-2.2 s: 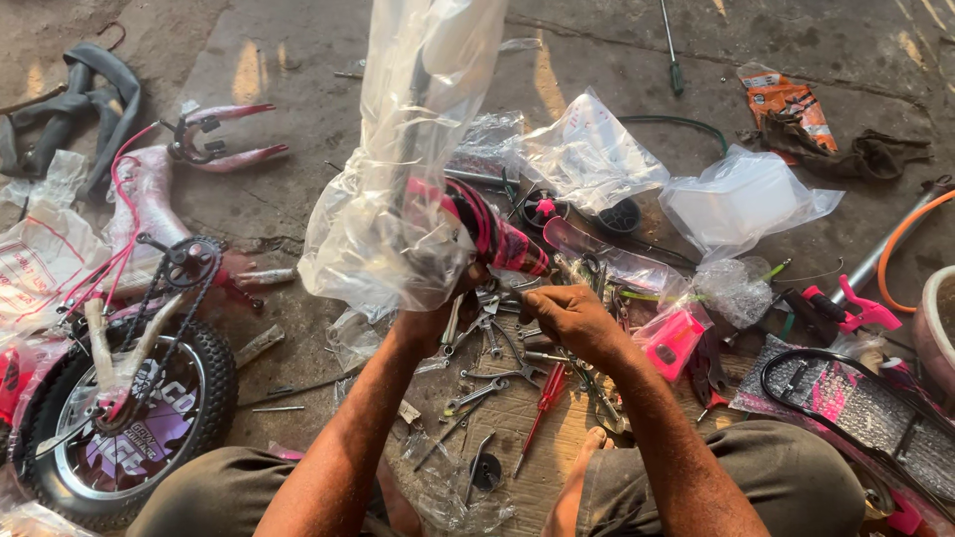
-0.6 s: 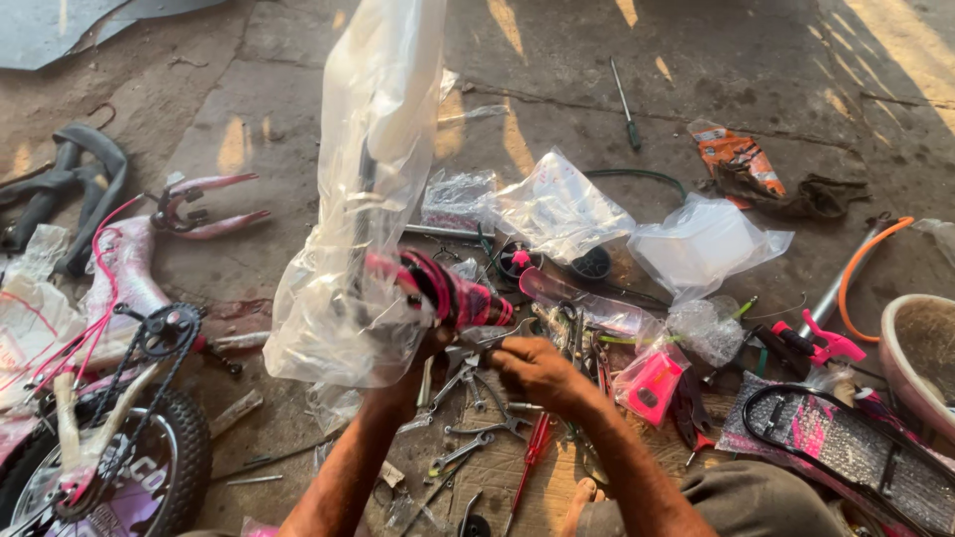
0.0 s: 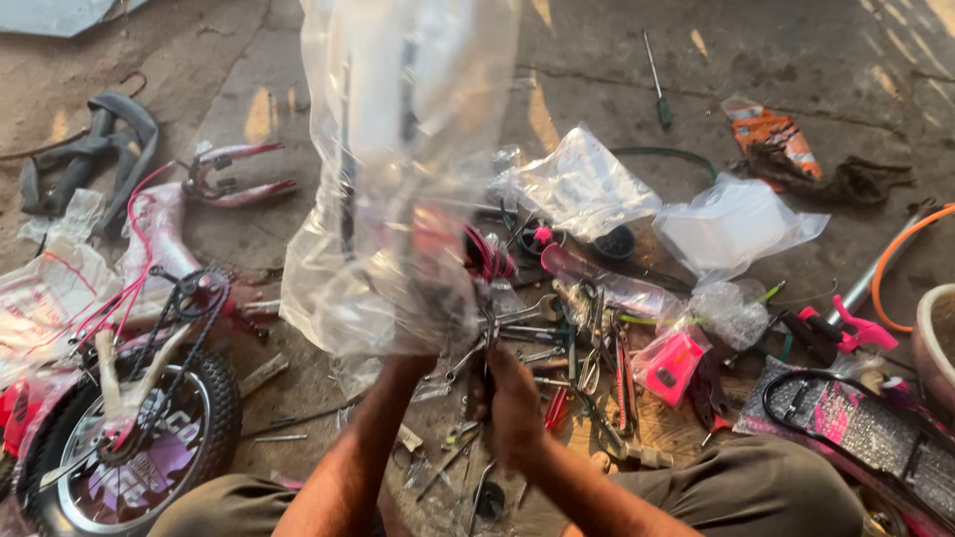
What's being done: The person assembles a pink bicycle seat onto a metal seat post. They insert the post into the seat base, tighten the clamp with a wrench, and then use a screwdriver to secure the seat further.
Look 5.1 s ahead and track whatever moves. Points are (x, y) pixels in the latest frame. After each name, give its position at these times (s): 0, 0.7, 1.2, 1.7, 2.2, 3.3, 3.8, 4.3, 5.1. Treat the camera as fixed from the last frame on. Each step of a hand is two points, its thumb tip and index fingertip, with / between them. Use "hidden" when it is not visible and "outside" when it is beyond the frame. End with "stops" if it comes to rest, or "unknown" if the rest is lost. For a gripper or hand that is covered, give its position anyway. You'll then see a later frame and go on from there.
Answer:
pink bicycle seat with plastic-wrapped backrest and post: (418, 231) (416, 243) (422, 246) (421, 245) (408, 238) (420, 234) (393, 213) (404, 236) (406, 242)
metal combination wrench: (489, 355) (493, 327) (450, 416) (500, 319) (475, 353) (503, 334) (480, 361) (499, 315) (467, 356)
left hand: (455, 291)/(459, 294) (453, 301)/(446, 299) (466, 316)/(457, 308) (454, 305)/(452, 308) (474, 313)/(458, 299) (457, 301)/(461, 300) (446, 288)/(446, 272) (442, 292)/(448, 297) (471, 317)/(456, 309)
right hand: (498, 343)/(478, 371) (499, 341)/(507, 364) (474, 359)/(447, 383) (501, 326)/(504, 347) (495, 352)/(478, 364) (503, 350)/(512, 372) (485, 361)/(466, 386) (507, 320)/(500, 346) (465, 351)/(461, 378)

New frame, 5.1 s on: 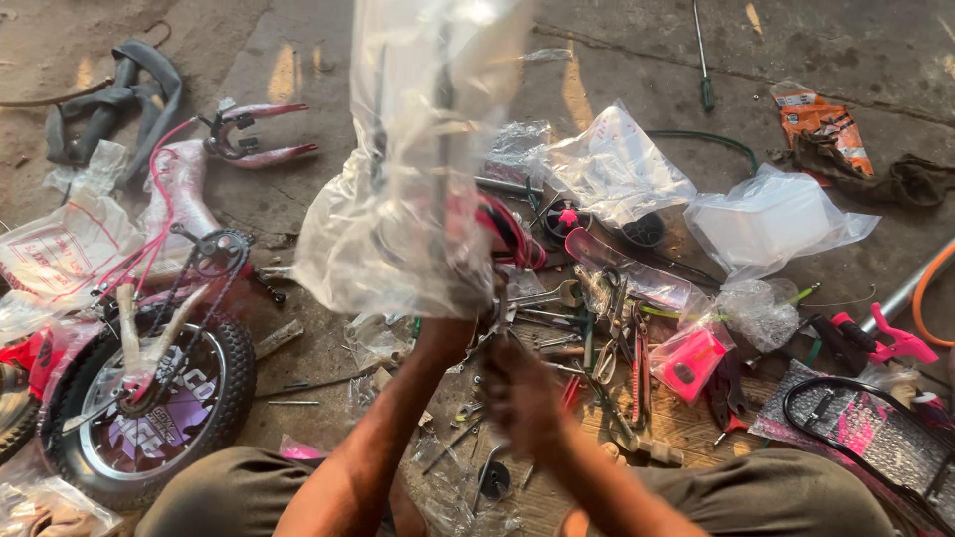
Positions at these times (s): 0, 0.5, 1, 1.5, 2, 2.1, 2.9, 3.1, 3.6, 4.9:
pink bicycle seat with plastic-wrapped backrest and post: (440, 209) (421, 182) (451, 208) (453, 202) (423, 190) (428, 194) (439, 201) (468, 204) (436, 197) (439, 203)
metal combination wrench: (498, 331) (527, 299) (528, 305) (533, 304) (508, 322) (521, 307) (523, 331) (485, 364) (528, 318) (526, 327)
left hand: (503, 291)/(488, 281) (467, 248)/(467, 246) (480, 268)/(485, 280) (490, 279)/(486, 283) (467, 258)/(468, 273) (478, 256)/(483, 265) (481, 263)/(480, 264) (496, 270)/(494, 264) (477, 256)/(482, 258) (478, 275)/(481, 274)
right hand: (497, 327)/(492, 353) (532, 303)/(513, 332) (539, 314)/(535, 329) (539, 313)/(532, 332) (520, 315)/(499, 341) (527, 314)/(514, 338) (518, 319)/(518, 357) (487, 365)/(469, 383) (545, 327)/(548, 359) (546, 346)/(537, 353)

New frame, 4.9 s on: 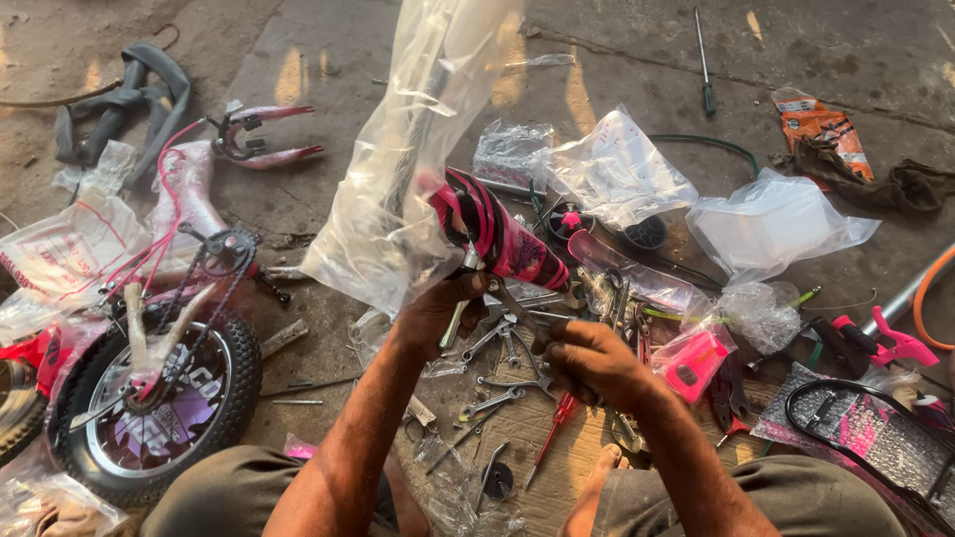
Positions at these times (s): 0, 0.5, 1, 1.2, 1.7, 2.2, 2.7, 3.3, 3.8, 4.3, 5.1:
pink bicycle seat with plastic-wrapped backrest and post: (448, 206) (420, 201) (440, 186) (461, 198) (460, 209) (423, 194) (450, 195) (420, 199) (467, 196) (433, 207) (492, 179)
metal combination wrench: (533, 330) (506, 349) (567, 330) (571, 325) (487, 369) (523, 333) (532, 342) (504, 344) (551, 336) (496, 364) (534, 283)
left hand: (485, 277)/(488, 277) (484, 247)/(489, 258) (481, 242)/(490, 252) (502, 268)/(504, 267) (521, 280)/(515, 274) (466, 253)/(478, 255) (498, 268)/(500, 269) (457, 244)/(476, 262) (498, 271)/(500, 275) (494, 267)/(481, 267) (527, 266)/(518, 259)
right hand: (553, 349)/(543, 356) (519, 323)/(493, 338) (575, 328)/(562, 356) (577, 334)/(571, 359) (503, 352)/(482, 359) (538, 340)/(522, 355) (537, 351)/(521, 363) (521, 343)/(497, 361) (559, 345)/(543, 354) (512, 327)/(490, 332) (570, 312)/(563, 296)

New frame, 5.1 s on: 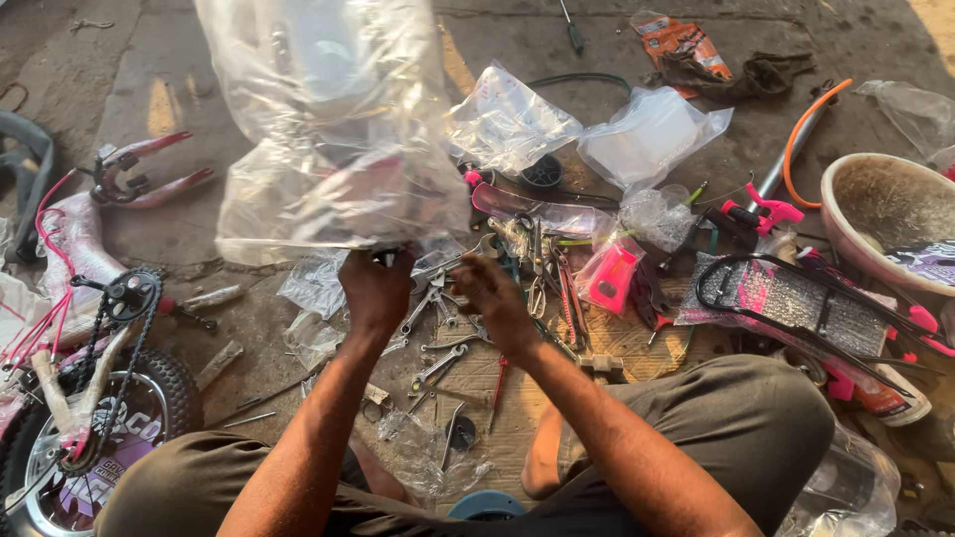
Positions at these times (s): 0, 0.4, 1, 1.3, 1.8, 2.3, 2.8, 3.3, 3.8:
pink bicycle seat with plastic-wrapped backrest and post: (355, 172) (443, 209) (384, 254) (370, 257) (348, 250) stops
metal combination wrench: (448, 265) (433, 432) stops
clear bubble wrap bag: (658, 216) (658, 216) (653, 215) (673, 208) (597, 173) (486, 238) (461, 289) (396, 300) (417, 306)
left hand: (410, 244)/(401, 240) (469, 296)/(466, 291) (435, 311)/(437, 313) (428, 314)/(422, 316) (469, 311)/(446, 324) (364, 225)/(384, 233) (387, 259)/(399, 248) (347, 257)/(353, 252) (382, 275)/(396, 277)
right hand: (464, 277)/(459, 265) (484, 286)/(492, 235) (653, 225)/(669, 220) (661, 219)/(679, 202) (622, 134)/(614, 138) (589, 177)/(567, 171) (523, 172)/(484, 193) (408, 232)/(405, 236) (442, 211)/(430, 212)

